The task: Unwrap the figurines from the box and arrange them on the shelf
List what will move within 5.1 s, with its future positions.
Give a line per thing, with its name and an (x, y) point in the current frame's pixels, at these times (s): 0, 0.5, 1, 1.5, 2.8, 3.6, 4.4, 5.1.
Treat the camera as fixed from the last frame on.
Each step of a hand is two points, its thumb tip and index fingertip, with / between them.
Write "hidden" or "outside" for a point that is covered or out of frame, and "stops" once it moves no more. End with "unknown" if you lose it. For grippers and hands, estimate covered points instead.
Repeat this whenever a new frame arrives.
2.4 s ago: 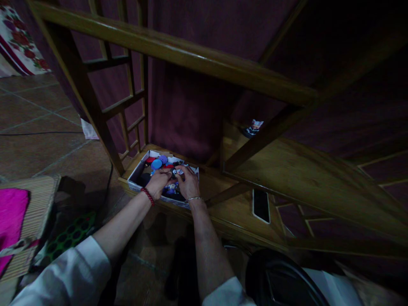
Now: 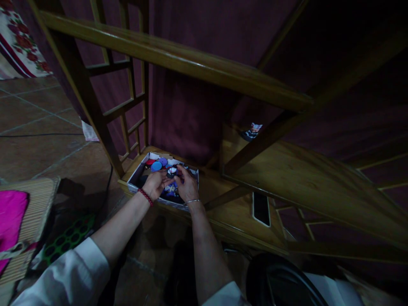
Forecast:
small white-haired figurine with a dark round base: (171, 172) (173, 174) (174, 175) (172, 170) (174, 176) (175, 173) (179, 172) (181, 172)
left hand: (168, 173)/(167, 170) (170, 175)/(171, 172) (170, 177)/(172, 173) (168, 173)/(170, 170) (171, 176)/(173, 174) stops

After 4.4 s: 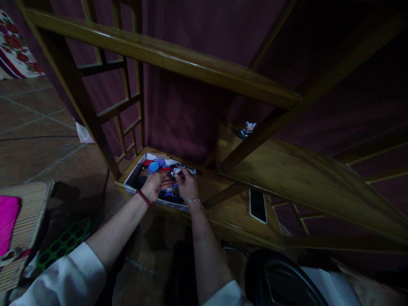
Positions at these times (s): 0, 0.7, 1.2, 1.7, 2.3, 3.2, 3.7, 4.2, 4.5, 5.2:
small white-haired figurine with a dark round base: (177, 172) (178, 172) (178, 173) (175, 177) (186, 177) (182, 177) (197, 185) (220, 196) (237, 208) (328, 202)
right hand: (177, 174)/(174, 170) (176, 174)/(176, 170) (181, 172)/(182, 171) (179, 175)/(180, 175) (183, 182)/(185, 177) (180, 182)/(181, 175) (193, 189)/(195, 184) (216, 200)/(217, 193) (234, 213)/(233, 201) (330, 212)/(313, 193)

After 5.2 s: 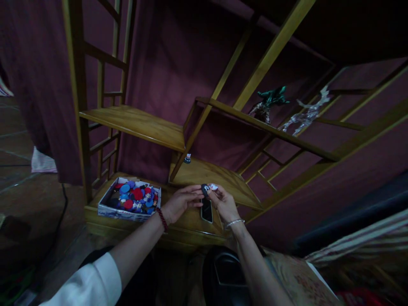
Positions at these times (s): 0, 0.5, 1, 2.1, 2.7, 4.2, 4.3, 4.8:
small white-haired figurine with a dark round base: (209, 188) (207, 170) (205, 165) (201, 162) stops
left hand: (201, 195)/(204, 188) (206, 184)/(211, 180) (207, 179)/(205, 172) (206, 179)/(201, 171) (207, 179)/(201, 171) (204, 180)/(202, 176) (203, 180)/(202, 176) (200, 189)/(201, 181)
right hand: (207, 191)/(207, 186) (205, 173)/(205, 171) (205, 167)/(203, 164) (201, 164)/(200, 161) (200, 164)/(199, 162) (203, 171)/(203, 166) (203, 171)/(203, 167) (202, 179)/(199, 175)

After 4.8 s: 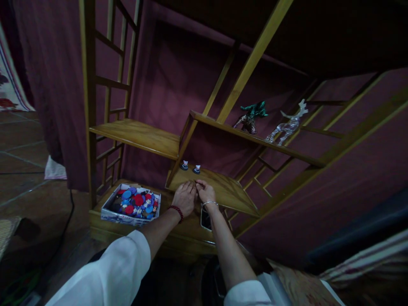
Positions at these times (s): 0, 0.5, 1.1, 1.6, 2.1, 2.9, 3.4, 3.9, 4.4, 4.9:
left hand: (195, 195)/(196, 187) (186, 212)/(191, 196) (166, 219)/(170, 211) (147, 218)/(148, 215) (138, 215)/(139, 217) (132, 210)/(133, 209) (118, 201)/(122, 202) (123, 203)/(127, 197) (129, 198)/(133, 194) (133, 208)/(138, 209)
right hand: (198, 185)/(196, 181) (188, 195)/(183, 191) (161, 213)/(156, 206) (144, 209)/(139, 207) (142, 202)/(139, 204) (146, 209)/(142, 208) (142, 210)/(140, 207) (140, 209)/(138, 206) (139, 202)/(137, 200) (138, 211)/(136, 211)

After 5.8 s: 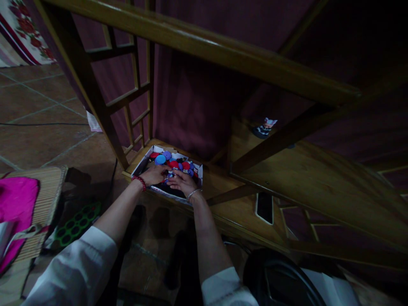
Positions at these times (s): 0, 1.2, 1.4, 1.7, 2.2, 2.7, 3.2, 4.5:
left hand: (164, 177)/(172, 172) (160, 173)/(165, 172) (161, 172)/(166, 172) (165, 171)/(170, 172) (165, 172)/(170, 172) (166, 174)/(172, 173) (167, 174)/(172, 171) (173, 176)/(178, 173)
right hand: (173, 176)/(170, 171) (179, 186)/(175, 180) (179, 181)/(175, 177) (180, 176)/(178, 174) (180, 175)/(177, 173) (188, 176)/(184, 168) (183, 178)/(177, 171) (183, 174)/(179, 171)

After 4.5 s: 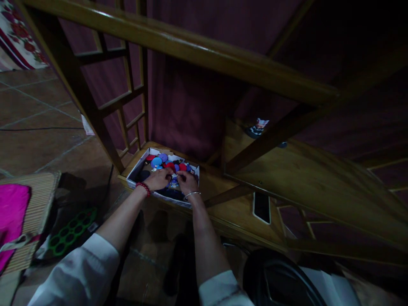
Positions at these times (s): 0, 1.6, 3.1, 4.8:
left hand: (169, 178)/(174, 175) (169, 181)/(174, 180) (171, 181)/(175, 180) (159, 166)/(159, 158)
right hand: (179, 176)/(175, 173) (192, 176)/(187, 171) (183, 178)/(183, 169) (184, 173)/(187, 167)

